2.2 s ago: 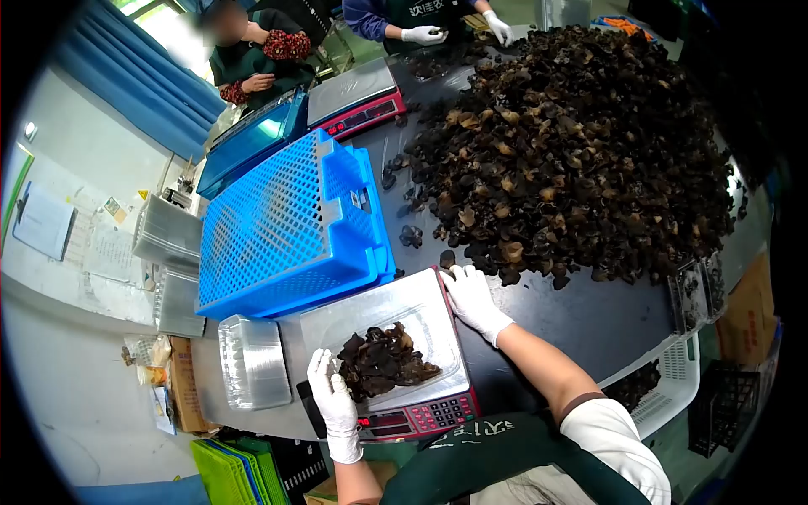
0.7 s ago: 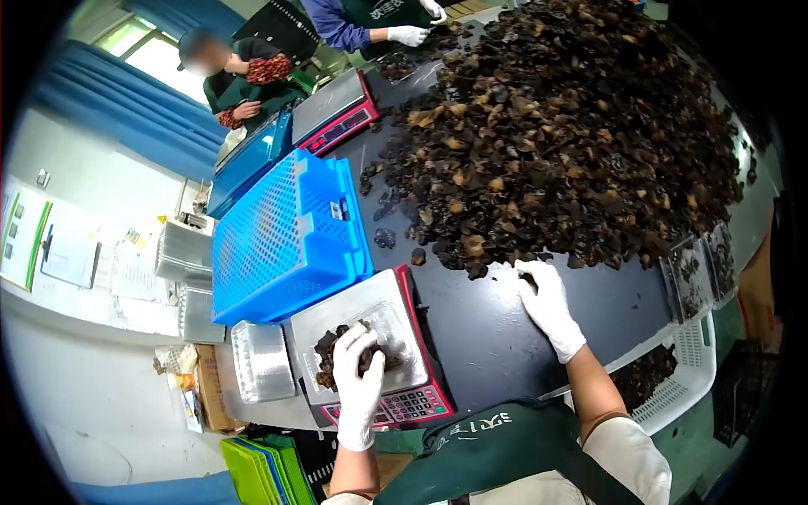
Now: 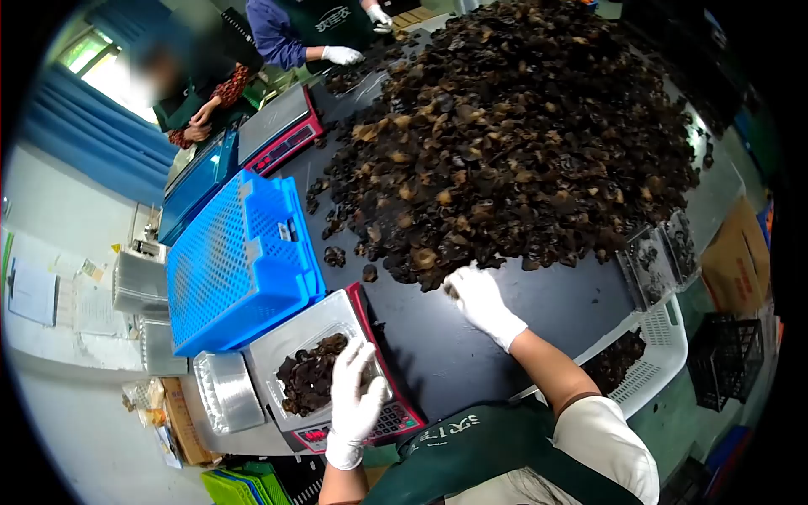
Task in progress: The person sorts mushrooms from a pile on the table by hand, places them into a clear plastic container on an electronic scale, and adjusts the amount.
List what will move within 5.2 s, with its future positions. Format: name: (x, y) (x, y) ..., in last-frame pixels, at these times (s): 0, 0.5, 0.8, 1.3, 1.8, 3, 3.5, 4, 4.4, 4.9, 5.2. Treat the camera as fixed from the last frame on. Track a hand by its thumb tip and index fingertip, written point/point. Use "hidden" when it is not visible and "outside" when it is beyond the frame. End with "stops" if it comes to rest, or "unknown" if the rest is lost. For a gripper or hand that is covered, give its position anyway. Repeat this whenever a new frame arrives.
left hand: (382, 380)/(372, 349) (456, 323)/(455, 299) (461, 344)/(466, 332) (471, 408)/(479, 398) (318, 405)/(317, 390) (276, 414)/(270, 403) (285, 410)/(274, 397) stops
right hand: (456, 296)/(451, 286) (542, 300)/(535, 285) (534, 308)/(534, 307) (519, 319)/(514, 307) (490, 320)/(487, 313) (396, 362)/(390, 349) (470, 320)/(466, 309) (499, 323)/(499, 317) (325, 388)/(305, 378) (389, 363)/(380, 343) (383, 366)/(373, 343)

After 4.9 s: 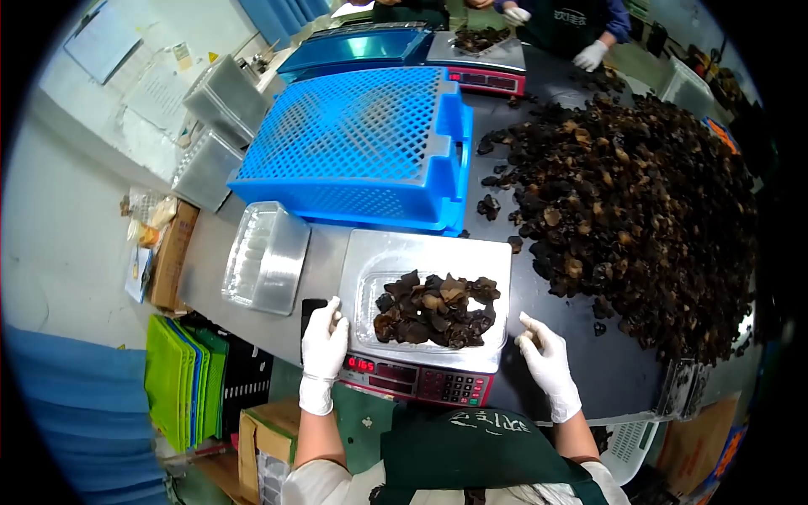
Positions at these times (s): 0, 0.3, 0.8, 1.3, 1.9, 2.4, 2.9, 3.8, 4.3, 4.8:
clear plastic container: (429, 309) (429, 309) (429, 309) (429, 309) (429, 309) (429, 309) (429, 309) (360, 163) (314, 109) (314, 109)
small clump of dark mushrooms: (603, 308) (603, 308) (603, 308) (603, 308) (583, 320) (472, 311) hidden hidden hidden hidden
left hand: (343, 322)/(336, 301) (351, 325)/(345, 305) (434, 327)/(446, 316) (552, 434)/(566, 418) (520, 388)/(528, 363) (429, 319)/(438, 299) (347, 317)/(341, 300) (300, 189)/(299, 182) (271, 176)/(263, 163) (262, 268)/(260, 265)
right hand: (520, 340)/(520, 316) (511, 339)/(514, 312) (532, 347)/(535, 330) (625, 362)/(628, 352) (582, 329)/(575, 329) (470, 322)/(469, 304) (515, 337)/(517, 310) (441, 193)/(441, 171) (716, 456)/(721, 438) unknown

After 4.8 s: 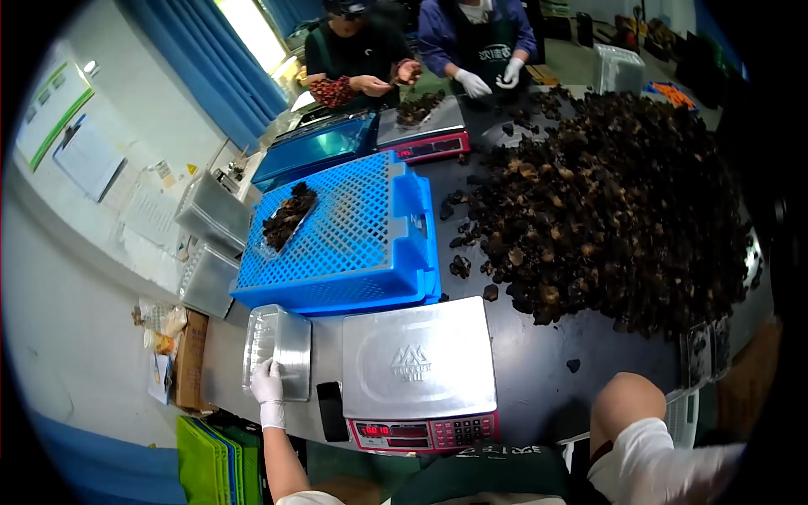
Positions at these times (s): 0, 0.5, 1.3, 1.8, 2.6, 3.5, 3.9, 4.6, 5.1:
clear plastic container: (275, 347) (268, 340) (417, 368) (410, 368) stops
handful of dark mushrooms: hidden hidden hidden hidden hidden (613, 352) (571, 370) (570, 384) (582, 378)
left hand: (274, 362)/(272, 360) (265, 355)/(266, 359) (466, 425)/(463, 403) (433, 406)/(440, 398) (608, 413)/(614, 404) (592, 372)/(590, 339) (553, 384)/(553, 361) (538, 384)/(534, 362) (570, 389)/(573, 363)

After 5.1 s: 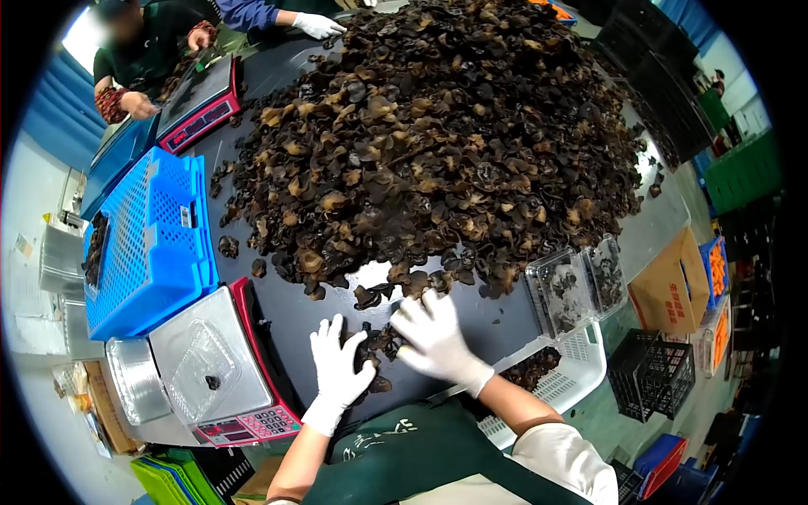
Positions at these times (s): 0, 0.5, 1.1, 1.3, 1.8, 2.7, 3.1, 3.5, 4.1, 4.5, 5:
handful of dark mushrooms: (377, 351) (361, 360) (388, 352) (388, 352) (378, 371) (382, 370) (382, 370) (382, 370) (382, 370) (379, 372) (371, 361)
left hand: (368, 364)/(362, 334) (344, 367)/(335, 343) (351, 315)/(351, 293) (374, 309)/(375, 284) (354, 362)/(358, 350) (368, 311)/(374, 292) (374, 312)/(377, 288) (415, 290)/(432, 263) (365, 324)/(372, 311) (371, 360)/(376, 332) (337, 345)/(342, 328)
right hand: (405, 350)/(399, 319) (403, 326)/(406, 293) (446, 296)/(433, 287) (473, 329)/(468, 320) (438, 314)/(434, 302) (402, 353)/(397, 332) (486, 278)/(477, 262) (457, 281)/(460, 259) (499, 349)/(491, 334) (459, 313)/(455, 292) (420, 299)/(411, 283)

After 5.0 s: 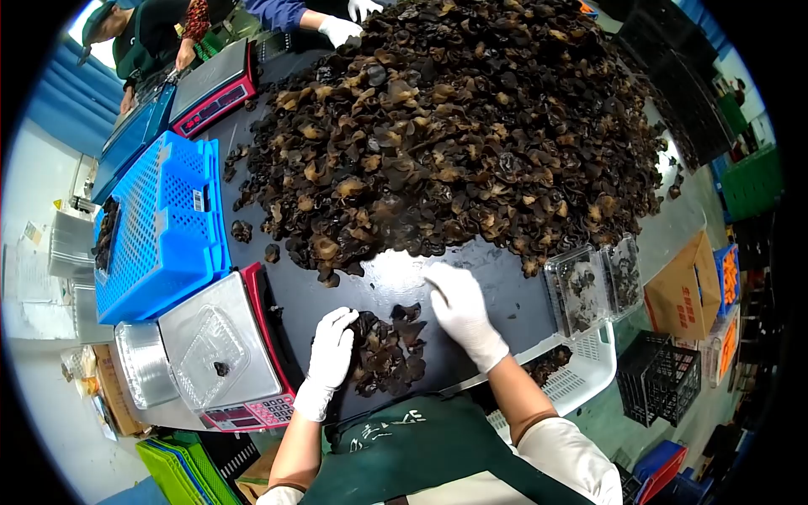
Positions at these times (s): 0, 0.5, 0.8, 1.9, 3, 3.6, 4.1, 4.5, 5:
handful of dark mushrooms: (384, 352) (378, 352) (375, 352) (383, 353) (372, 362) (401, 316) (400, 324) (311, 318) (210, 351)
left hand: (349, 335)/(356, 317) (327, 342)/(329, 325) (323, 338)/(324, 322) (356, 349)/(347, 336) (377, 380)/(360, 339) (330, 347)/(332, 332) (195, 368)/(184, 351) (218, 364)/(206, 348) (216, 377)/(178, 345)
right hand: (437, 290)/(428, 274) (455, 367)/(450, 363) (425, 356)/(414, 351) (461, 330)/(454, 318) (377, 378)/(357, 341) (400, 309)/(388, 302) (400, 302)/(385, 306) (284, 325)/(279, 301) (208, 366)/(186, 322)

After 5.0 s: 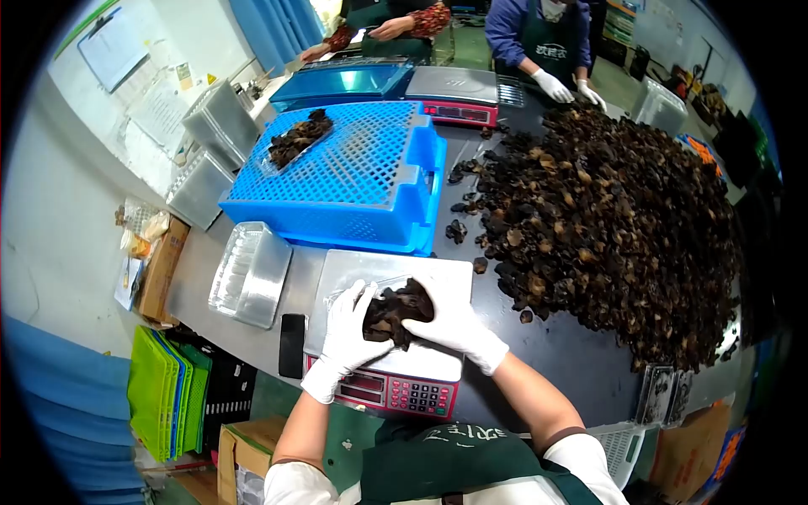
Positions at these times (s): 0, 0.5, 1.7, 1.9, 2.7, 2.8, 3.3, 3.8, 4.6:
clear plastic container: (393, 307) (393, 307) (404, 315) stops
handful of dark mushrooms: (396, 313) (390, 319) (415, 312) stops
left hand: (389, 340)/(370, 289) (394, 354)/(372, 286) (350, 357)/(333, 314) (357, 350)/(350, 323) (530, 440)/(543, 422) (531, 404)/(539, 394) (507, 389)/(510, 382) (408, 327)/(402, 305) (400, 325)/(393, 317)
right hand: (409, 326)/(413, 275) (398, 336)/(388, 291) (552, 418)/(548, 415) (541, 413)/(545, 412) (589, 357)/(585, 346) (580, 366)/(575, 353) (560, 313)/(570, 293) (507, 342)/(507, 338) (543, 333)/(536, 331)

